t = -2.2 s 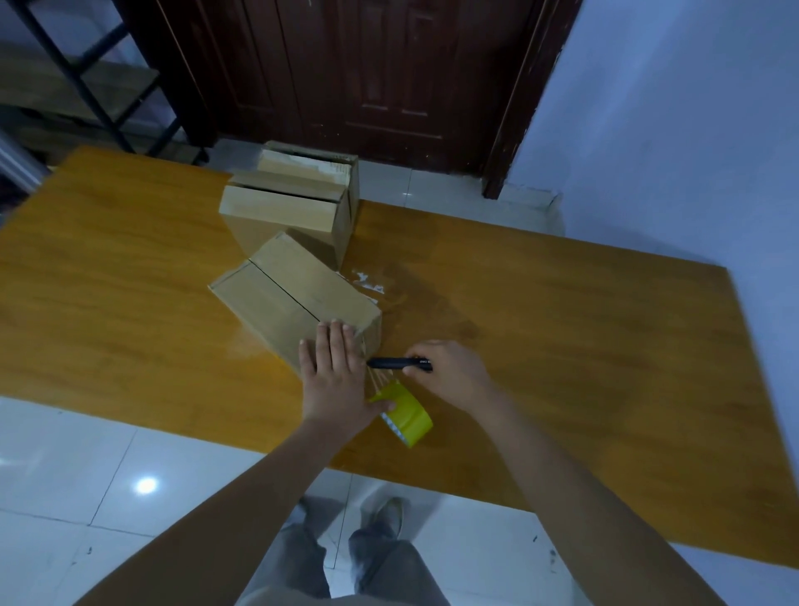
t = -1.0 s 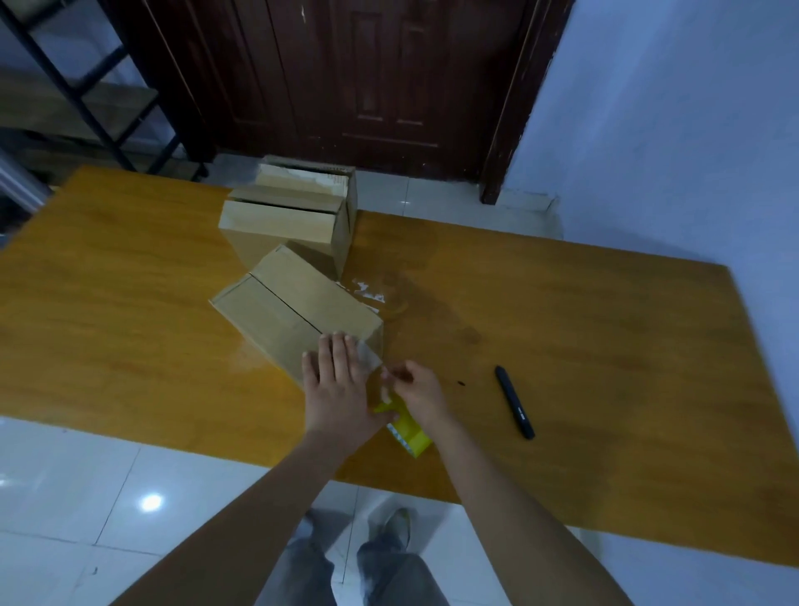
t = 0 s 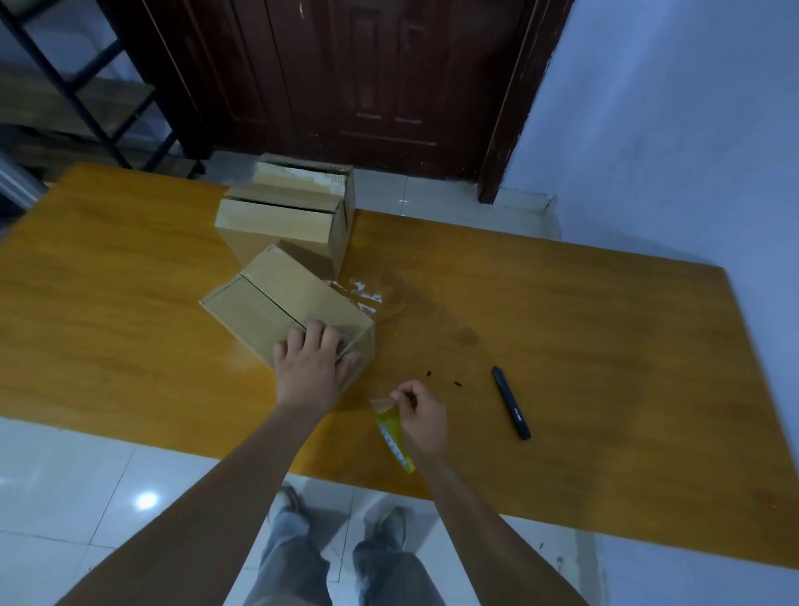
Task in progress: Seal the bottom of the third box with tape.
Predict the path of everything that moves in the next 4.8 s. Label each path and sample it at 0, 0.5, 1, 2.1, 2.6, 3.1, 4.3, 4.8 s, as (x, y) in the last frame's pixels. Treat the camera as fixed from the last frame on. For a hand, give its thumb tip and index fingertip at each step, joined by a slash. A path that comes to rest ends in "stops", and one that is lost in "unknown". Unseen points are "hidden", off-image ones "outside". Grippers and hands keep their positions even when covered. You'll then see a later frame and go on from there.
closed cardboard box: (290, 315) (293, 315) (280, 349) (281, 366) stops
yellow tape roll: (396, 437) (402, 438) (426, 422) (354, 295) (365, 402) (376, 388) (378, 448) (380, 444)
left hand: (346, 358)/(324, 347) (346, 382)/(324, 336) (372, 371)/(332, 329) (348, 243)/(349, 257) (383, 241)/(366, 255) (377, 260)/(361, 278) (371, 284)/(373, 264) (367, 284)/(368, 291)
right hand: (394, 390)/(393, 398) (394, 384)/(393, 394) (418, 367)/(416, 377) (371, 276)/(363, 288) (377, 340)/(370, 377) (370, 347)/(397, 403) (386, 417)/(389, 453) (385, 415)/(390, 449)

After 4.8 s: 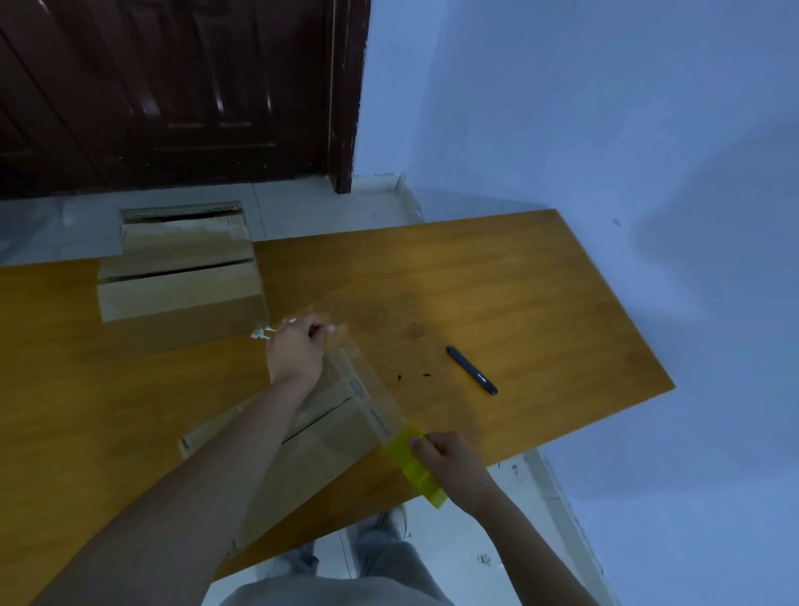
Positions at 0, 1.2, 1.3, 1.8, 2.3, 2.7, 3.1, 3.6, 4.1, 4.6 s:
closed cardboard box: (287, 445) (287, 445) (287, 445) (241, 392) (240, 391) (243, 392) (247, 391) (248, 397) stops
yellow tape roll: (418, 466) (403, 464) (396, 462) (348, 424) (342, 436) (363, 446) (360, 455) (365, 452) stops
black utility knife: (472, 370) (472, 370) (472, 370) (472, 370) (472, 370) (472, 370) (472, 370) (472, 370) (467, 365) (438, 376)
left hand: (325, 324)/(327, 330) (314, 343)/(307, 338) (316, 312)/(314, 306) (319, 378)/(310, 362) (324, 400)/(307, 367) (317, 408)/(302, 365) (321, 402)/(307, 352) (349, 434)/(318, 390) (360, 448)/(313, 374) (359, 450)/(313, 375)
right hand: (408, 438)/(431, 465) (398, 441)/(419, 469) (390, 438)/(408, 467) (348, 399)/(361, 427) (343, 413)/(335, 436) (353, 433)/(368, 453) (352, 424)/(356, 450) (359, 418)/(358, 442) (450, 373)/(467, 358) (432, 379)/(434, 377)

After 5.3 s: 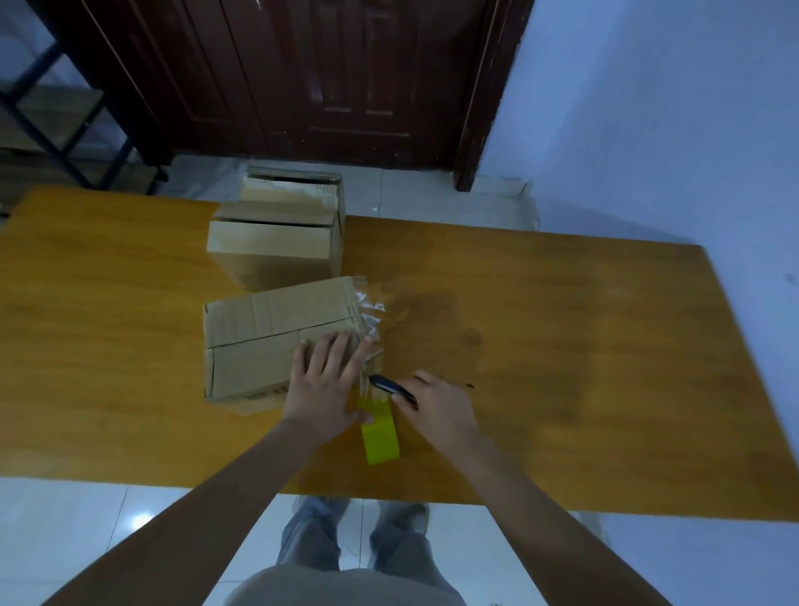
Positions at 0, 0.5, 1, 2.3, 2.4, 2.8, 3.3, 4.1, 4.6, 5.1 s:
closed cardboard box: (285, 345) (283, 343) (286, 344) (269, 347) (257, 349) (222, 354) (229, 351) (227, 350) (228, 350) (222, 354)
yellow tape roll: (378, 431) (378, 430) (381, 432) (394, 427) (394, 423) (411, 411) (405, 415) (387, 401) (401, 397) (401, 397)
black utility knife: (399, 392) (489, 394) (505, 413) stops
left hand: (369, 433)/(360, 340) (372, 430)/(359, 341) (373, 431)/(361, 341) (346, 375)/(342, 350) (336, 379)/(332, 357) (293, 361)/(292, 329) (303, 325)/(298, 303) (299, 325)/(296, 305) (300, 325)/(298, 304) (291, 328)/(296, 306)
right hand: (394, 388)/(396, 382) (484, 389)/(488, 389) (398, 387)/(418, 368) (408, 400)/(405, 392) (407, 398)/(406, 389) (394, 378)/(398, 384) (394, 373)/(392, 384) (355, 363)/(357, 366) (366, 359)/(372, 327) (331, 335)/(320, 329)

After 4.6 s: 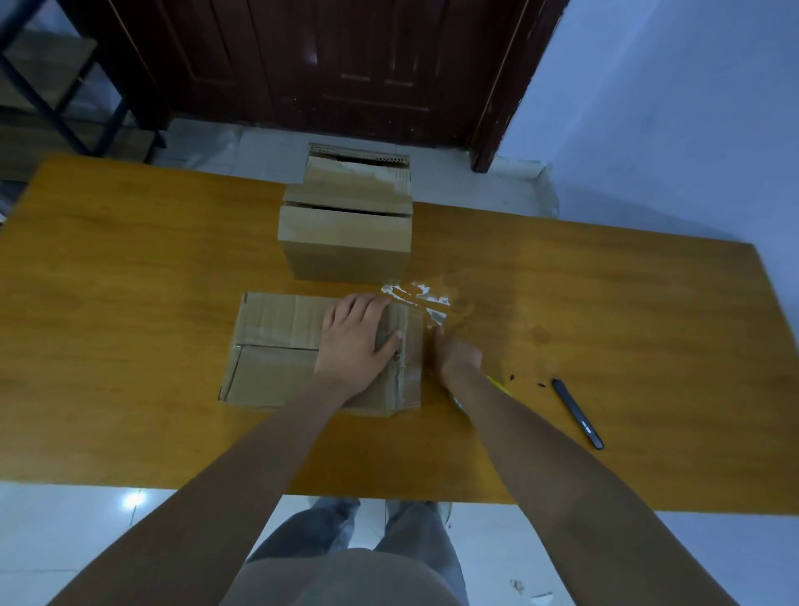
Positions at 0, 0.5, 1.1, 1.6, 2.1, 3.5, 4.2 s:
right hand: (437, 357)/(439, 323) (428, 338)/(414, 331) (421, 339)/(414, 316) (407, 311)/(400, 306) (410, 320)/(399, 320) (403, 410)/(413, 399) (420, 432)/(422, 422)

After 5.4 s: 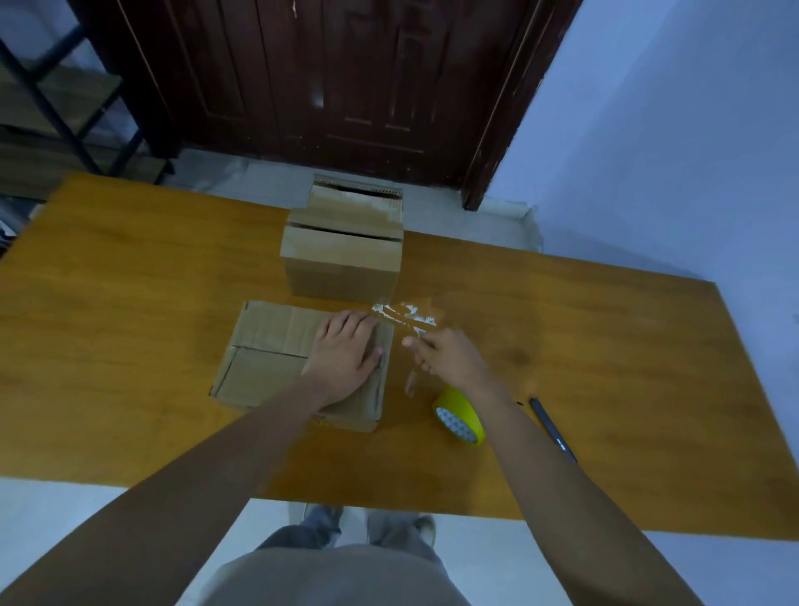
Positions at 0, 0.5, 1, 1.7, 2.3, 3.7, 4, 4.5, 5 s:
closed cardboard box: (305, 365) (302, 365) (301, 386) (314, 341) (321, 345) stops
yellow tape roll: (461, 416) (461, 416) (461, 416) (461, 416) (461, 416) (496, 374) (470, 368) (447, 349) (432, 375)
left hand: (382, 346)/(376, 317) (201, 335)/(189, 331) (256, 336)/(243, 345) (351, 325)/(356, 278) (374, 334)/(373, 305) (460, 311)/(465, 332) (443, 281)/(447, 306) (424, 275)/(425, 283) (423, 249)/(417, 260)
right hand: (404, 337)/(421, 367) (339, 338)/(354, 314) (328, 402)/(346, 399) (292, 428)/(294, 394) (452, 370)/(454, 374) (471, 312)/(474, 320) (464, 307)/(481, 270) (457, 345)/(450, 343) (441, 346)/(438, 352)

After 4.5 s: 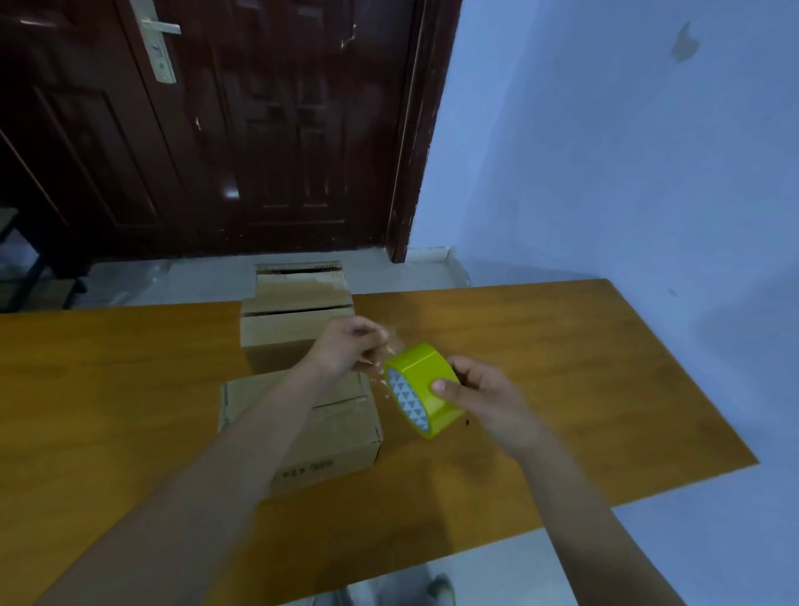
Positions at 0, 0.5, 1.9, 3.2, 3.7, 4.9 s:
yellow tape roll: (422, 390) (414, 417) (399, 481) (391, 492) stops
left hand: (384, 333)/(386, 341) (377, 312)/(375, 323) (363, 339)/(359, 353) (368, 348)/(368, 354) (368, 348)/(368, 353) (342, 364)/(342, 364)
right hand: (429, 384)/(423, 384) (415, 390)/(414, 395) (398, 473)/(384, 483) (385, 471)/(372, 476) (389, 471)/(375, 476) (396, 471)/(383, 476)

